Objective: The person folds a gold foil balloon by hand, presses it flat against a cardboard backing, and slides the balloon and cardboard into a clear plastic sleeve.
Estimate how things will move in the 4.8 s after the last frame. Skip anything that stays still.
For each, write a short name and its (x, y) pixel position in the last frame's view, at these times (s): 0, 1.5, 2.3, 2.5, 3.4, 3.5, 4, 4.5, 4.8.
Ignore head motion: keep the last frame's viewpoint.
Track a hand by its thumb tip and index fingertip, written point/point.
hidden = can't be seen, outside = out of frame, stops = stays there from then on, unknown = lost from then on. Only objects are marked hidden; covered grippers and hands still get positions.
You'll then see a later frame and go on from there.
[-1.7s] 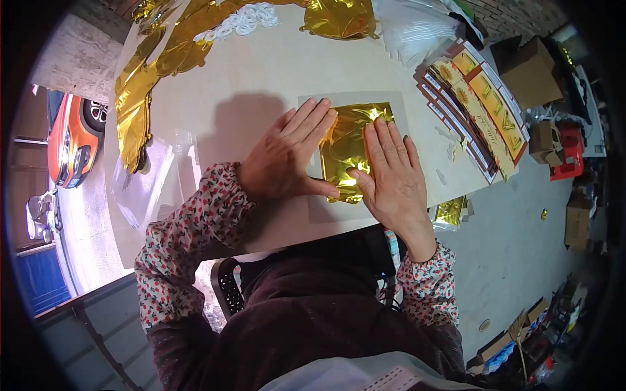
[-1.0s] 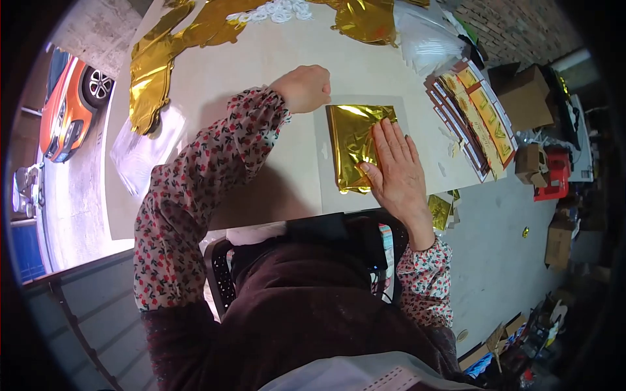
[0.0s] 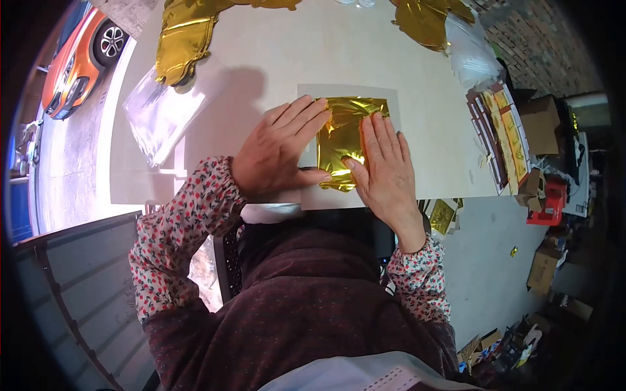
left hand: (323, 171)/(328, 112) (320, 175)/(332, 116) (316, 178)/(328, 129) (313, 193)/(328, 174) (327, 190)/(338, 175) (325, 192)/(336, 178) (329, 216)/(339, 190) (343, 220)/(338, 185) (354, 218)/(340, 183)
right hand: (349, 160)/(370, 119) (382, 143)/(389, 107) (343, 148)/(359, 101) (342, 147)/(360, 101) unknown

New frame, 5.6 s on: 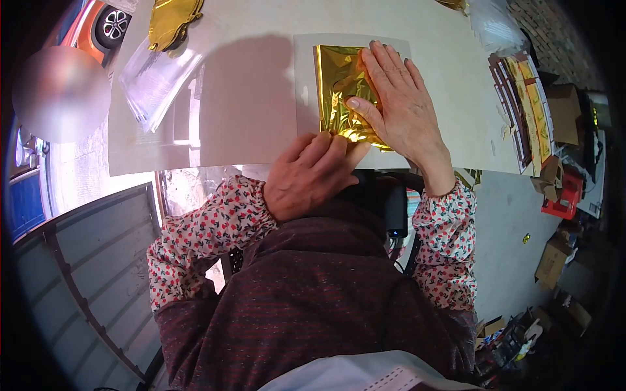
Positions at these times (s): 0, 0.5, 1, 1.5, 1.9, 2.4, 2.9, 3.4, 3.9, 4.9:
left hand: (352, 182)/(359, 149) (343, 178)/(354, 140) (301, 160)/(311, 138) (337, 190)/(330, 146) (343, 185)/(330, 144) (329, 182)/(335, 146) (344, 182)/(353, 140) (345, 133)/(347, 75) (322, 138)/(328, 54) (345, 141)/(350, 56)

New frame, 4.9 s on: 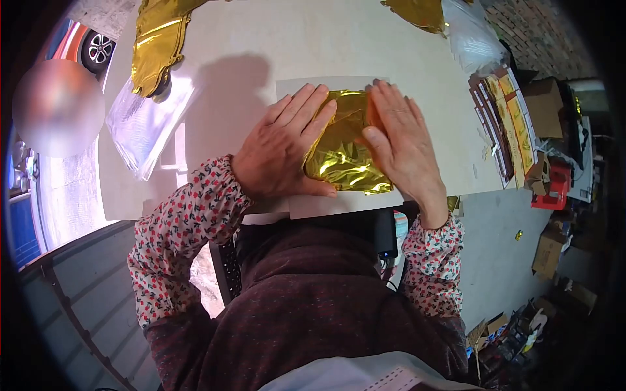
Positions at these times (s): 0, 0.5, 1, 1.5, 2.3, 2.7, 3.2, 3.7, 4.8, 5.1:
left hand: (330, 187)/(331, 103) (327, 184)/(335, 103) (326, 187)/(349, 114) (328, 188)/(358, 120) (334, 196)/(365, 131) stops
right hand: (362, 132)/(377, 88) (368, 140)/(376, 100) (385, 198)/(384, 186) (383, 193)/(385, 183) (385, 195)/(386, 181) (388, 200)/(380, 181) (383, 202)/(379, 191) (381, 212)/(377, 185) (382, 204)/(379, 183) (383, 196)/(379, 180)

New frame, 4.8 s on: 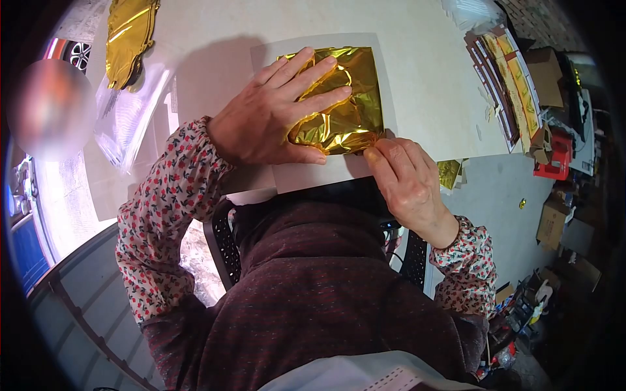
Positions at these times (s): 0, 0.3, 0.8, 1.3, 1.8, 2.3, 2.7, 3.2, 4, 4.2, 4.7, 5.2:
right hand: (379, 170)/(372, 147) (379, 162)/(372, 144) (375, 160)/(370, 143) (373, 171)/(363, 155) (368, 169)/(359, 147) (340, 201)/(362, 148) (340, 180)/(364, 148) (343, 186)/(363, 149) (344, 189)/(364, 151) (342, 191)/(364, 150) (342, 188)/(359, 148) (360, 171)/(372, 145)

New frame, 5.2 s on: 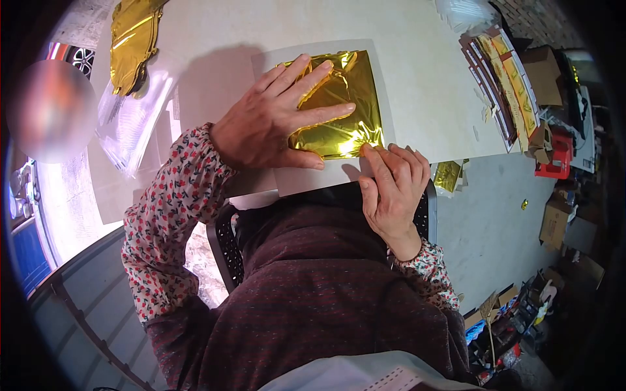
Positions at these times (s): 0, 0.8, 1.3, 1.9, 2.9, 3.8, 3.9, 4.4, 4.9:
left hand: (319, 168)/(350, 107) (315, 163)/(333, 104) (293, 62)/(296, 47) (323, 51)/(306, 58) (319, 55)/(325, 52) (293, 117)/(297, 69) (291, 121)/(295, 67) (289, 183)/(296, 154) (304, 207)/(301, 162)
right hand: (356, 175)/(367, 148) (294, 122)/(328, 52) (299, 133)/(337, 57) (297, 130)/(339, 54) (297, 126)/(329, 53) (298, 127)/(318, 60) (297, 127)/(311, 63) (300, 119)/(311, 65) (299, 118)/(308, 66)

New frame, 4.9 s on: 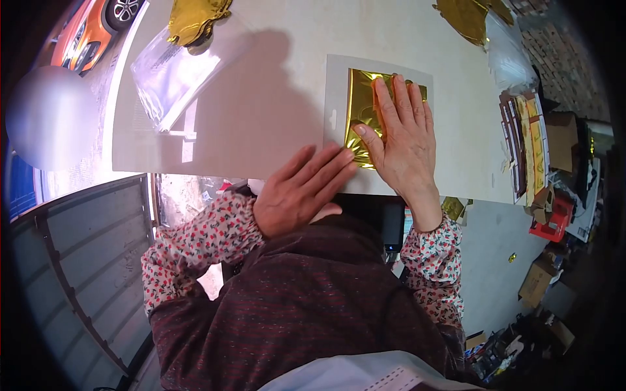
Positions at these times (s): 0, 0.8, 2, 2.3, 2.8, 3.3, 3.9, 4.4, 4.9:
folded gold foil balloon: (386, 120) (386, 122) (390, 123) (390, 125) (390, 131) (376, 169) (372, 181) (384, 196) (381, 220)
gray cardboard backing: (379, 126) (379, 126) (379, 126) (379, 126) (382, 134) (364, 166) (362, 177) (384, 183) (374, 209)
left hand: (338, 208)/(351, 166) (352, 119)/(369, 80) (348, 151)/(364, 81) (347, 155)/(363, 80) (346, 155)/(364, 82) (324, 184)/(364, 122) (325, 196)/(363, 138) (345, 174)/(362, 143) (342, 200)/(348, 191)
right hand: (359, 126)/(380, 82) (359, 125)/(382, 81) (371, 122)/(397, 81) (444, 127)/(465, 100) (435, 188)/(437, 186) (415, 213)/(403, 212) (389, 191)/(382, 183) (402, 208)/(397, 202) (404, 217)/(398, 210)

